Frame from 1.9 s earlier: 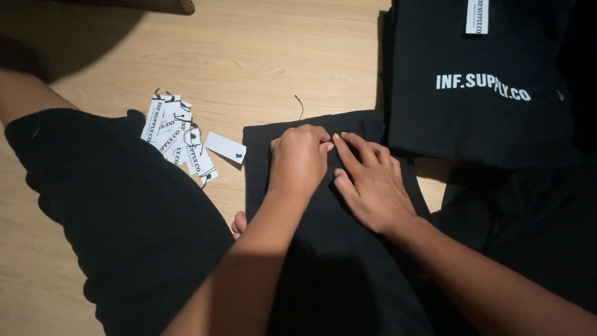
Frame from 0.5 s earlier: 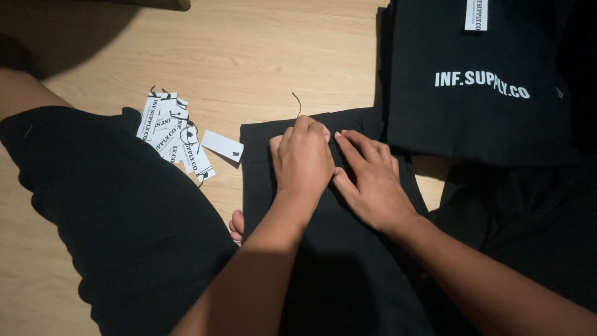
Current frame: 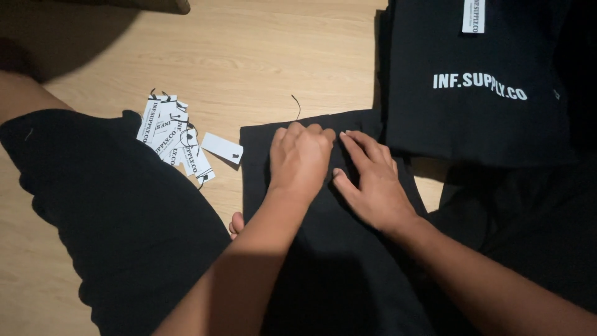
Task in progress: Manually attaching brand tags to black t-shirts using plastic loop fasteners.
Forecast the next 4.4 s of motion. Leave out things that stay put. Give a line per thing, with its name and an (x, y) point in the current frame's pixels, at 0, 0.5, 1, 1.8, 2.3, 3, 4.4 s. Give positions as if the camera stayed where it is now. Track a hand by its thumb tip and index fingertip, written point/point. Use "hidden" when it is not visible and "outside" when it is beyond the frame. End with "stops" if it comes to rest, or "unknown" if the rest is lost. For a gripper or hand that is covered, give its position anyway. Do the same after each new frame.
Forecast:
white brand tag with black loop: (222, 148) (222, 147) (223, 147) (222, 147) (246, 177) (301, 149) (330, 171)
left hand: (323, 145)/(326, 142) (322, 139)/(320, 143) (325, 143)/(323, 140) (323, 142)/(322, 141) (313, 143)/(318, 139) (301, 148)/(299, 149) (337, 164)/(323, 139)
right hand: (337, 172)/(342, 137) (336, 174)/(341, 137) (338, 171)/(337, 137) (333, 137)/(333, 137) (378, 128)/(377, 123) (378, 147)/(375, 146) (366, 172)/(366, 172)

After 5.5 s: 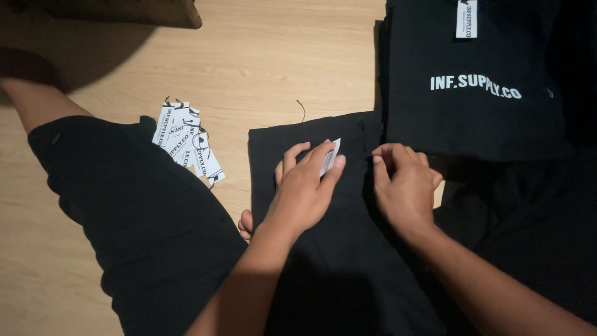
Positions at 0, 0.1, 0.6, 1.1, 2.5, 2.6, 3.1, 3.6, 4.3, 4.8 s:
white brand tag with black loop: (330, 158) (331, 154) (333, 151) (331, 151) (331, 147) stops
left hand: (342, 159)/(330, 148) (337, 154)/(331, 148) (337, 148)/(335, 144) (332, 147)/(335, 144) (329, 142)/(335, 142) stops
right hand: (379, 162)/(377, 159) (375, 161)/(371, 157) (346, 178)/(349, 166) (334, 173)/(352, 177) (364, 165)/(367, 165) (362, 164)/(365, 166) (362, 164)/(355, 151) (347, 156)/(345, 145) (351, 174)/(347, 165) (330, 170)/(353, 177)

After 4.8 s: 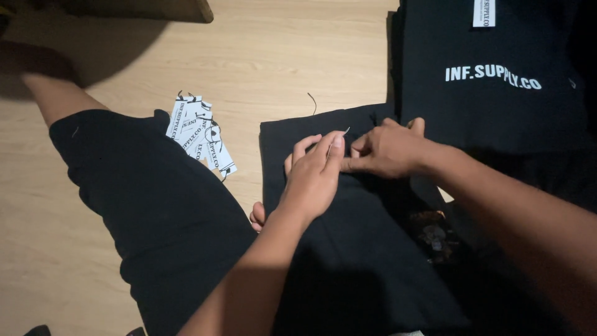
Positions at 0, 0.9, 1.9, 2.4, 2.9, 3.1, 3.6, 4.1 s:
white brand tag with black loop: (338, 141) (341, 149) (351, 159) (351, 160) (348, 162) (347, 162) (345, 160) (348, 156)
left hand: (336, 138)/(340, 136) (358, 155)/(342, 140) (352, 163)/(346, 146) (351, 167)/(344, 142) (351, 166)/(339, 138) stops
right hand: (338, 165)/(361, 173) (353, 168)/(357, 152) (374, 160)/(367, 155) (376, 144)/(392, 122) (385, 141)/(397, 116) (401, 137)/(404, 117) (411, 140)/(414, 122) (370, 158)/(372, 128)

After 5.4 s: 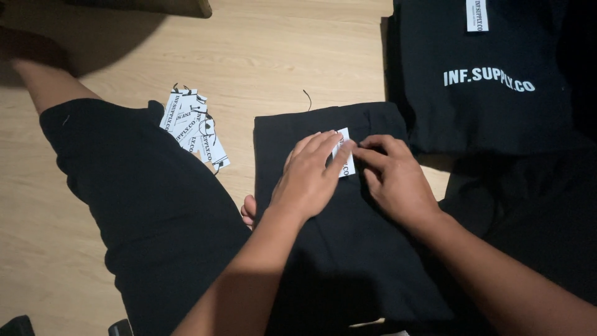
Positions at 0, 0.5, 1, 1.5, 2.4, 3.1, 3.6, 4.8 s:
left hand: (346, 140)/(336, 138) (333, 154)/(338, 137) (272, 130)/(267, 110) (276, 141)/(271, 122) (270, 147)/(260, 144) (280, 153)/(245, 128) (291, 162)/(272, 159) (358, 167)/(340, 131)
right hand: (370, 173)/(355, 154) (378, 161)/(373, 140) (390, 129)/(381, 104) (389, 136)/(382, 107) (395, 141)/(398, 119) (391, 157)/(390, 137) (383, 162)/(395, 134) (367, 173)/(355, 136)

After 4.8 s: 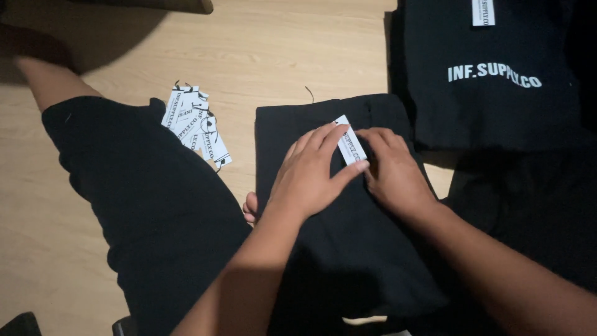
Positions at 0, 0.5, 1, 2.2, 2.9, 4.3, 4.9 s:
white brand tag with black loop: (350, 142) (340, 125) (339, 135) (343, 149) stops
left hand: (360, 164)/(342, 128) (324, 133)/(336, 130) (338, 148)/(340, 138) (360, 181)/(347, 143) (358, 181)/(344, 142) (269, 146)/(247, 129) (268, 135)/(265, 135)
right hand: (369, 170)/(357, 133) (373, 177)/(352, 133) (375, 169)/(355, 135) (374, 170)/(356, 144) (377, 171)/(357, 144) (397, 145)/(407, 134) (401, 138)/(417, 128)

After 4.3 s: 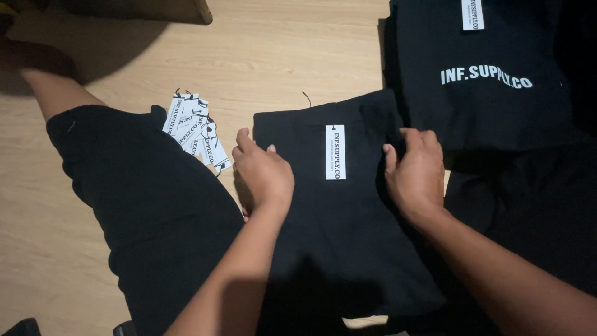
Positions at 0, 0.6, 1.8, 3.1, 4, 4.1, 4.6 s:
white brand tag with black loop: (336, 152) (336, 152) (336, 152) (336, 152) (331, 143) (333, 132) (326, 129)
left hand: (266, 150)/(244, 134) (264, 139)/(262, 139) (276, 154)/(247, 135) (338, 152)/(290, 120) (342, 150)/(330, 137) (328, 139)/(327, 137) (305, 122)/(321, 134)
right hand: (391, 148)/(401, 136) (394, 140)/(410, 130) (389, 154)/(383, 140) (385, 165)/(381, 138) (370, 173)/(350, 141) stops

